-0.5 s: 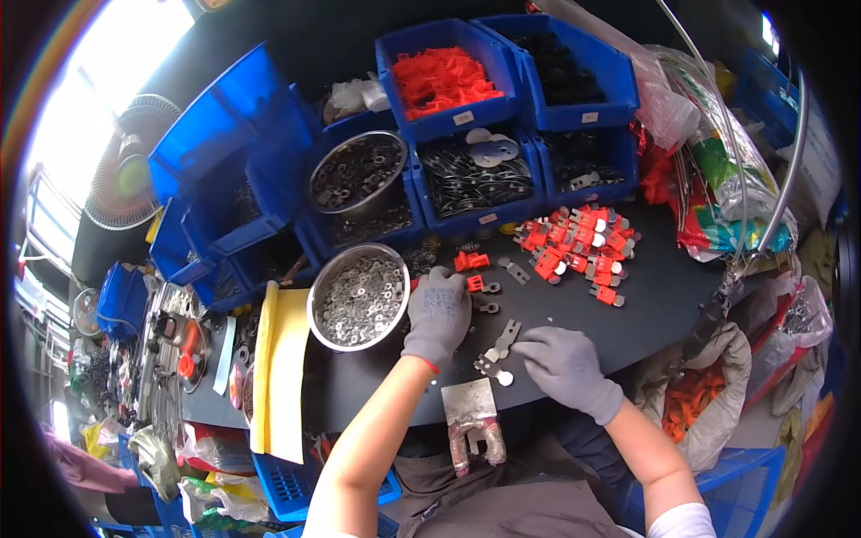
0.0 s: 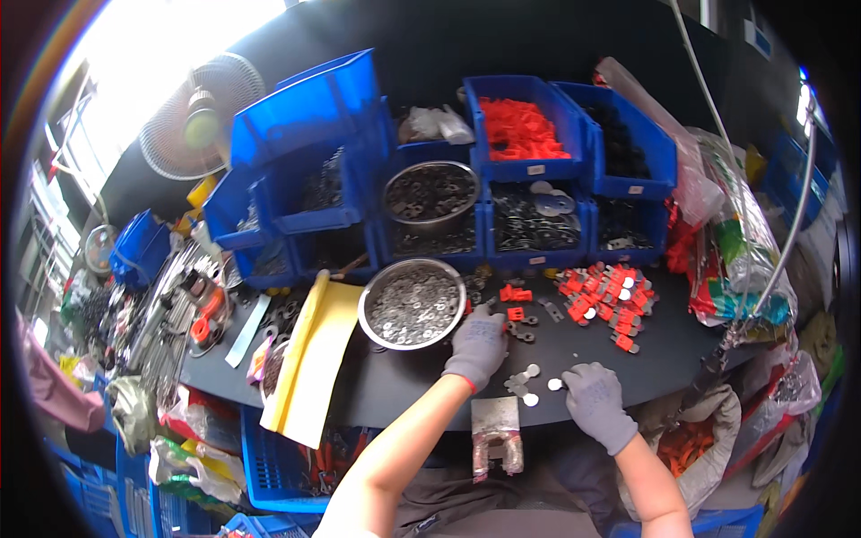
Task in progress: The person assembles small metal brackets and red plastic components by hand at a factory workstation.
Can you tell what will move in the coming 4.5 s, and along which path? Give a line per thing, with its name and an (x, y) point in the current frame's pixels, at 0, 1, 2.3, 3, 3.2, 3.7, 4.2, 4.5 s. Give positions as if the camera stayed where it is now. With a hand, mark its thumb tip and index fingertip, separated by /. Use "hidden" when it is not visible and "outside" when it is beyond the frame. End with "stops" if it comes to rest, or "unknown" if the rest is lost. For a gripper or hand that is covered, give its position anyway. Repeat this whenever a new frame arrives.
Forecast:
red plastic clip: hidden (499, 398) (504, 418) (543, 401) (611, 339) (623, 328) stops
flat metal bracket: (558, 383) hidden (527, 410) (558, 408) (622, 344) (632, 333) stops
red plastic clip: (515, 313) (515, 313) (515, 313) (515, 313) (510, 324) (491, 361) (465, 407) (480, 416)
flat metal bracket: (525, 395) (525, 395) (525, 395) (525, 395) (525, 395) (525, 395) (525, 401) (500, 420)
left hand: (501, 332)/(498, 321) (496, 405)/(502, 388) (500, 427)/(504, 406) (540, 398)/(546, 378) (523, 330)/(528, 312) (515, 326)/(522, 307) (462, 408)/(464, 394) (481, 425)/(482, 410)

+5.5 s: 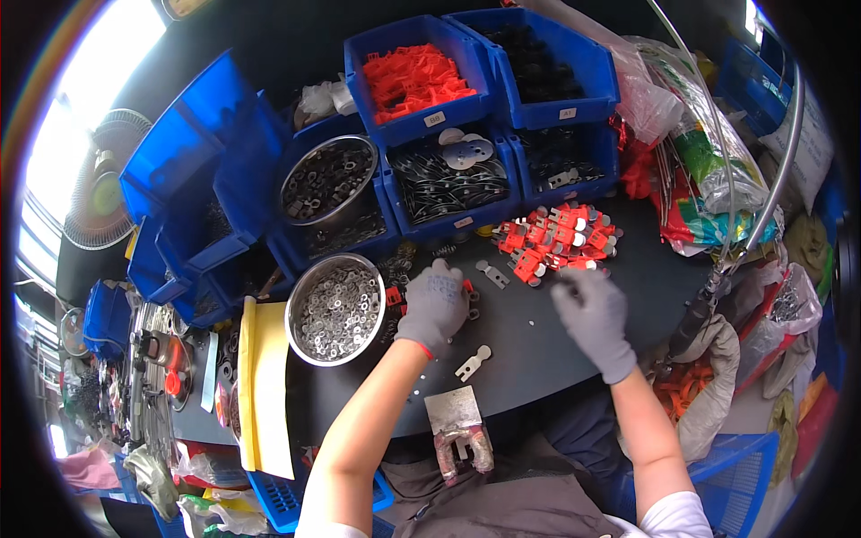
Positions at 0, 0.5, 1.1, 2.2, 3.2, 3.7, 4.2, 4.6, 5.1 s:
red plastic clip: (467, 285) (439, 370) (422, 368) (476, 390) hidden hidden hidden (561, 300) (561, 300)
flat metal bracket: (492, 274) (477, 307) (453, 355) (498, 386) hidden hidden hidden (550, 302) (550, 302)
red plastic clip: hidden hidden hidden (421, 368) (422, 394) (426, 410) (482, 438) (581, 301) (563, 309)
flat metal bracket: (474, 363) (474, 363) (474, 363) (474, 363) (446, 379) (458, 401) (545, 345) (594, 307) (576, 310)
red plastic clip: hidden (439, 306) (439, 306) (439, 306) (439, 306) (439, 306) (439, 306) (439, 306) (428, 358)
left hand: (458, 290)/(451, 283) (441, 368)/(436, 353) (427, 362)/(428, 348) (451, 407)/(450, 381) (423, 399)/(417, 375) (431, 411)/(426, 392) (470, 447)/(478, 426) (447, 364)/(444, 345) (447, 302)/(438, 293)
right hand: (558, 289)/(563, 273) (499, 294)/(502, 288) (472, 350)/(475, 343) (512, 379)/(510, 380) (468, 383)/(471, 381) (481, 403)/(484, 404) (497, 434)/(496, 429) (589, 311)/(592, 316) (594, 304)/(599, 292)

